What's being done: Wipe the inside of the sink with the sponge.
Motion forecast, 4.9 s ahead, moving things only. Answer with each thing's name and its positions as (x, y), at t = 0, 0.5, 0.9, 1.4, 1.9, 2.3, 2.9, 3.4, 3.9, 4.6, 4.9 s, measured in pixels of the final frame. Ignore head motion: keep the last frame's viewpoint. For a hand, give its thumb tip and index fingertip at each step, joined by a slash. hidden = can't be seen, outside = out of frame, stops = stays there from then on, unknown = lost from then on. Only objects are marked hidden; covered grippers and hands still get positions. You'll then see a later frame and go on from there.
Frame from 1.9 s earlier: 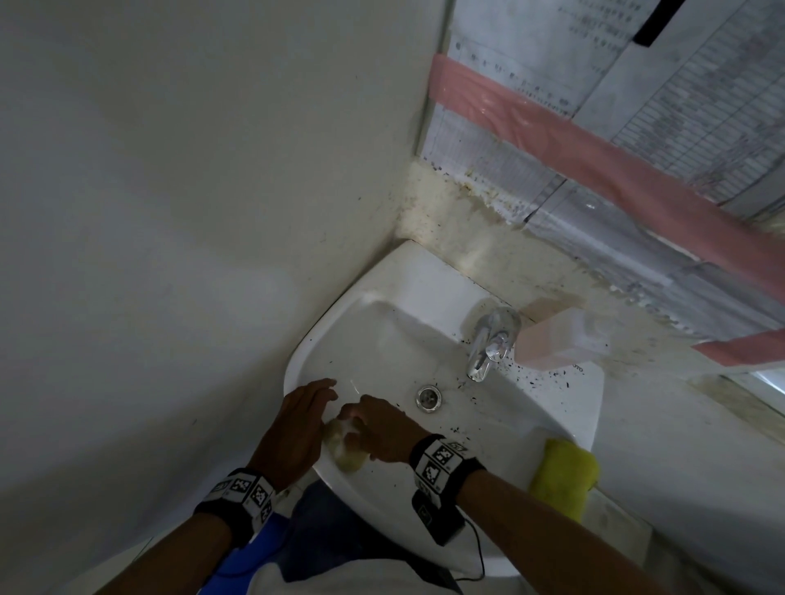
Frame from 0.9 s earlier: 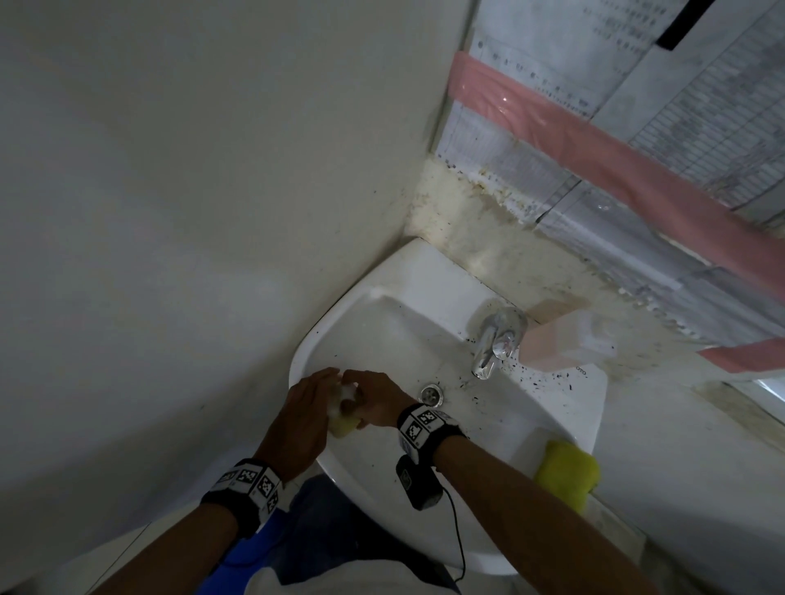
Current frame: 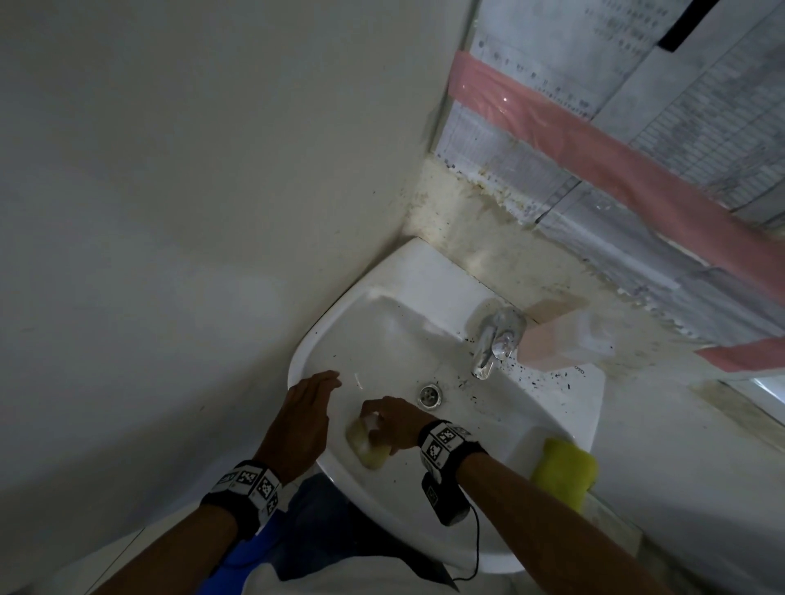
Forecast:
pale yellow sponge: (365, 443) (369, 454) (387, 452) (408, 430) (408, 407) (405, 415) (407, 421) (388, 467) (390, 471) (404, 465) (408, 461)
left hand: (319, 416)/(335, 382) (321, 420)/(337, 388) (322, 420)/(337, 388) (320, 420)/(337, 389) (321, 421)/(337, 390) (321, 421)/(337, 390) (323, 420)/(337, 390) (324, 415)/(338, 391) (330, 416)/(339, 402) (357, 424)/(361, 415) (365, 431)/(372, 412)
right hand: (369, 437)/(361, 423) (381, 452)/(371, 439) (399, 449)/(390, 438) (413, 423)/(404, 406) (414, 403)/(409, 389) (415, 407)/(409, 392) (404, 422)/(400, 406) (389, 462)/(379, 439) (397, 467)/(387, 451) (407, 461)/(398, 444) (412, 459)/(402, 439)

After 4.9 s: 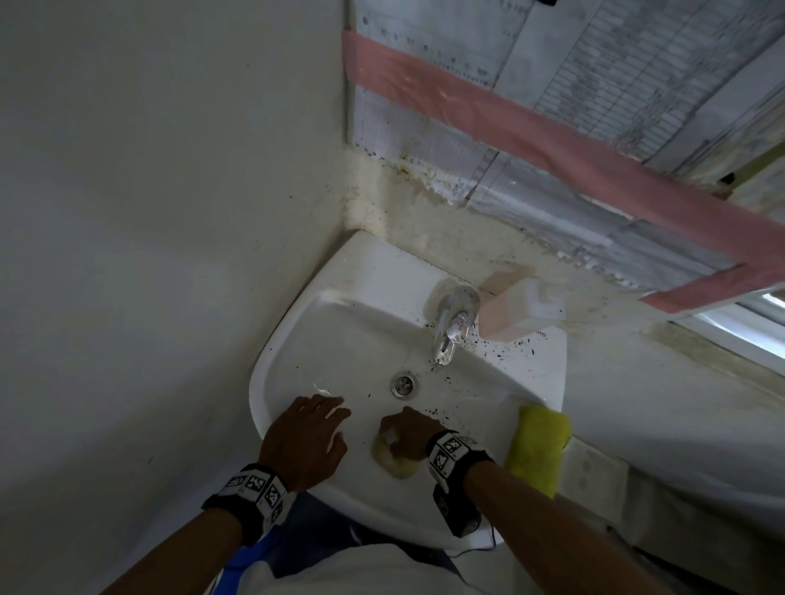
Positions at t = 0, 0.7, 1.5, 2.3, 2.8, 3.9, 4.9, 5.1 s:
pale yellow sponge: (391, 455) (396, 448) (404, 426) (404, 395) (379, 436) (359, 395) (302, 349) (292, 389)
left hand: (340, 437)/(346, 416) (343, 440)/(348, 415) (342, 439)/(346, 416) (342, 439)/(345, 415) (337, 434)/(339, 404) (327, 430)/(331, 406) (289, 441)/(290, 433) (292, 444)/(293, 436)
right hand: (394, 453)/(382, 435) (397, 447)/(385, 430) (407, 420)/(399, 396) (409, 395)/(405, 382) (382, 425)/(375, 410) (365, 393)/(365, 375) (310, 342)/(319, 338) (293, 388)/(303, 380)

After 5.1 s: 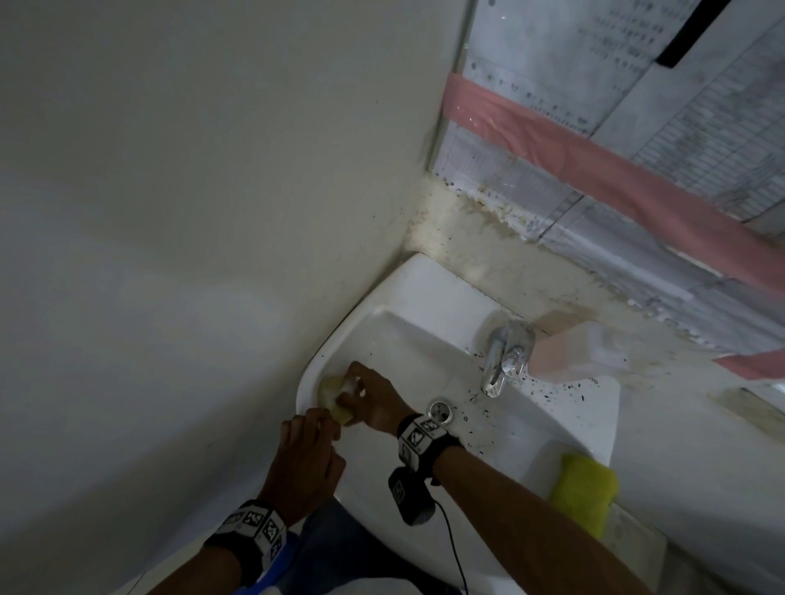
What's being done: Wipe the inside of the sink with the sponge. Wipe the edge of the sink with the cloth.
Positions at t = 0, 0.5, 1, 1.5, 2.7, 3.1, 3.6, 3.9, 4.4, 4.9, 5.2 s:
pale yellow sponge: (336, 397) (349, 407) (364, 393) (377, 378) (393, 425) (404, 434) (423, 424) (446, 439) (461, 462) (472, 474) (473, 474)
yellow cloth with black trim: (584, 493) (584, 493) (584, 493) (584, 493) (584, 493) (584, 493) (584, 493) (584, 493) (584, 493) (575, 518) (581, 518)
left hand: (331, 452)/(332, 445) (332, 456)/(336, 448) (333, 457)/(337, 449) (332, 457)/(338, 448) (333, 459)/(340, 450) (332, 458)/(341, 451) (420, 450)/(412, 421) (446, 444)/(430, 429) (459, 465)/(445, 441) (470, 476)/(459, 461) (471, 476)/(459, 461)
right hand: (338, 396)/(347, 391) (351, 399)/(359, 391) (372, 384)/(378, 381) (377, 392)/(388, 372) (400, 420)/(409, 408) (411, 427)/(420, 414) (424, 428)/(430, 419) (470, 439)/(469, 430) (607, 483)/(632, 491) (601, 495)/(580, 510) (610, 504)/(598, 499)

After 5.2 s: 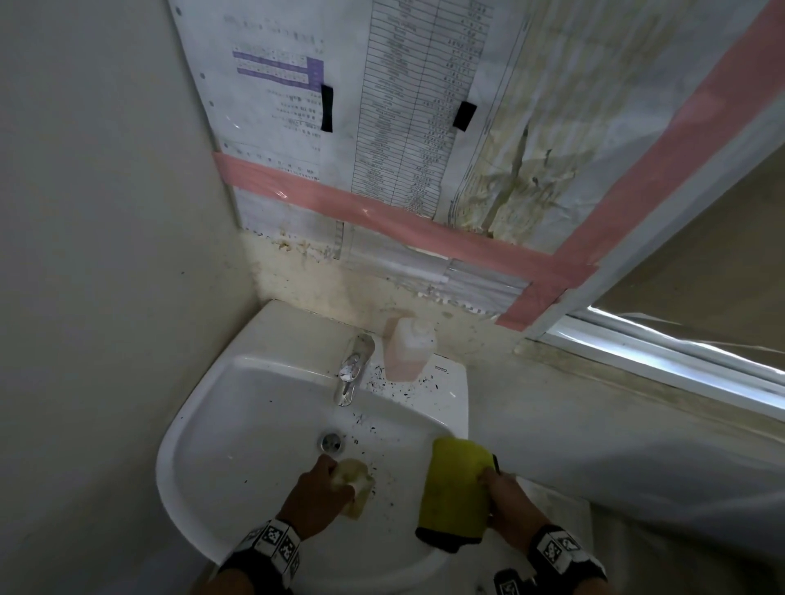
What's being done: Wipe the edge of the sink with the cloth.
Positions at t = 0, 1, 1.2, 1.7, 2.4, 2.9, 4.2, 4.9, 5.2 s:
pale yellow sponge: (352, 486) (356, 515) (357, 522) (348, 513) (307, 488) (287, 479) (298, 462) (358, 425) (347, 434)
yellow cloth with black trim: (455, 492) (377, 475) (362, 473) (341, 457) (277, 351) (275, 332) (290, 329) stops
left hand: (349, 488)/(337, 478) (375, 494)/(375, 478) (371, 488)/(368, 478) (349, 486)/(345, 472) (305, 491)/(309, 466) (282, 478)/(287, 447) (290, 464)/(295, 440) (353, 439)/(348, 436) (333, 389)/(327, 365)
right hand: (479, 472)/(475, 473) (371, 452)/(383, 417) (363, 456)/(373, 438) (343, 445)/(354, 448) (281, 338)/(283, 330) (284, 324)/(280, 317) (260, 352)/(264, 334) (344, 429)/(340, 432) (341, 420)/(338, 429)

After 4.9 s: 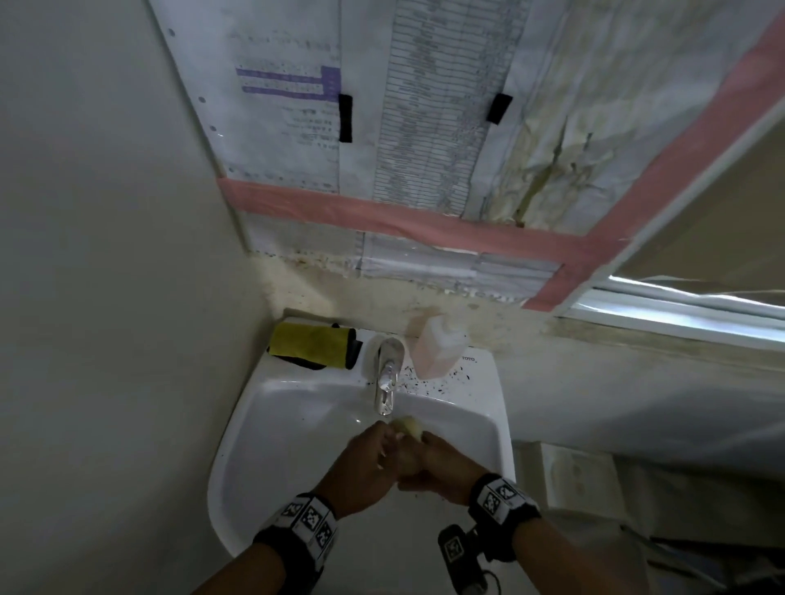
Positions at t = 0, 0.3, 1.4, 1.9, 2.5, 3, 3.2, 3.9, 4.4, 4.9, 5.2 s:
pale yellow sponge: (405, 432) (391, 440) (384, 436) (386, 432) (387, 428) (395, 432) (413, 427) (425, 362) (419, 336) (426, 327) (431, 326)
left hand: (405, 447)/(398, 445) (377, 402)/(365, 378) (390, 374)/(396, 355) (387, 373)/(394, 355) (386, 375)/(395, 357) (388, 382)/(398, 370) (399, 393)/(409, 377) (426, 358)/(408, 347) (418, 336)/(401, 310) (421, 324)/(408, 301) (428, 324)/(415, 301)
right hand: (393, 439)/(386, 441) (384, 428)/(380, 437) (373, 417)/(369, 426) (380, 407)/(370, 420) (364, 422)/(359, 421) (391, 424)/(380, 434) (422, 433)/(407, 428) (469, 342)/(479, 327) (449, 336)/(444, 299) (442, 343)/(453, 295) (442, 344)/(452, 298)

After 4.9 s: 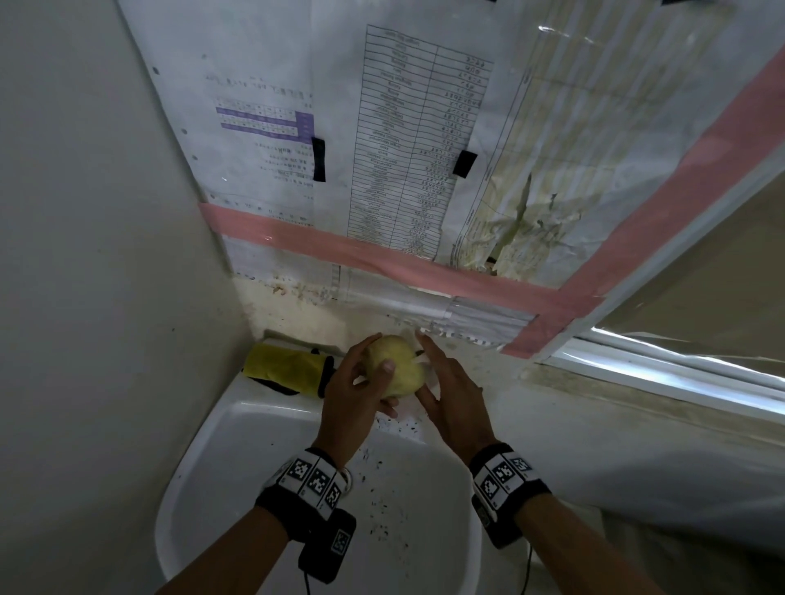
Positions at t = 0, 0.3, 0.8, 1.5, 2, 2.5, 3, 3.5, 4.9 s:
pale yellow sponge: (395, 366) (401, 364) (398, 367) (397, 368) (395, 380) (397, 425) (411, 484) (419, 531) (362, 592)
left hand: (390, 362)/(381, 336) (397, 362)/(388, 337) (394, 365)/(386, 345) (393, 367)/(386, 346) (391, 377)/(383, 357) (395, 428)/(387, 397) (407, 492)/(408, 450) (364, 517)/(373, 504) outside
right hand: (412, 382)/(426, 335) (412, 384)/(426, 337) (410, 384)/(425, 337) (408, 386)/(418, 343) (407, 394)/(434, 334) (450, 424)/(456, 416) (426, 464)/(403, 481) (419, 554)/(418, 504) outside/(369, 572)

